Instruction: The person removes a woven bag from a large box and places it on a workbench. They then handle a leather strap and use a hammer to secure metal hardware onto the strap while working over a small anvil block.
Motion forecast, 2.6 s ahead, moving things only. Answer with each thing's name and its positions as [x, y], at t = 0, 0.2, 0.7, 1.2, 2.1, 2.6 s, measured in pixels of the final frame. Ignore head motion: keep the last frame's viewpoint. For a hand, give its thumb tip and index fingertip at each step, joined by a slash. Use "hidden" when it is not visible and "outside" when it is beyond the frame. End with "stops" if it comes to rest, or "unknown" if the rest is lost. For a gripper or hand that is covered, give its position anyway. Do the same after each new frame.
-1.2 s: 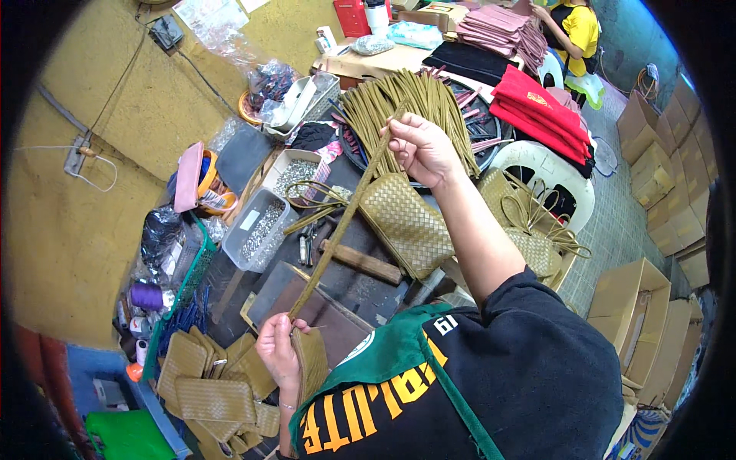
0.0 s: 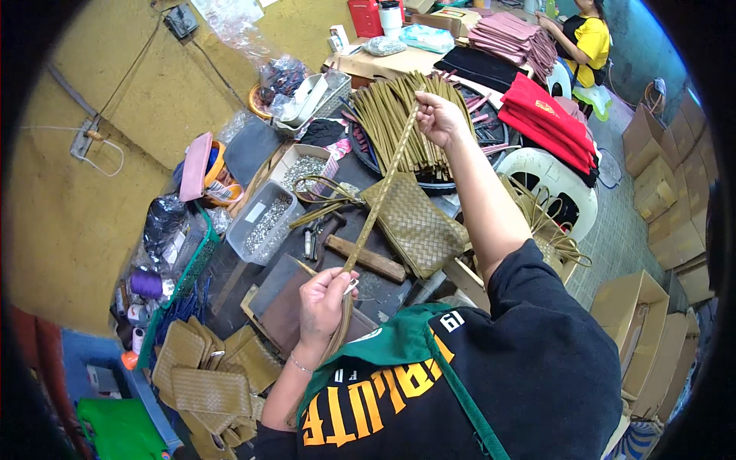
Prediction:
olive woven leather strap: [374, 213] [378, 212] [378, 215] [379, 220] [364, 246] [363, 245]
right hand: [417, 93]/[420, 100] [421, 94]/[424, 101] [421, 95]/[423, 101] [428, 89]/[427, 94] [391, 183]/[391, 184] [391, 180]/[391, 179]

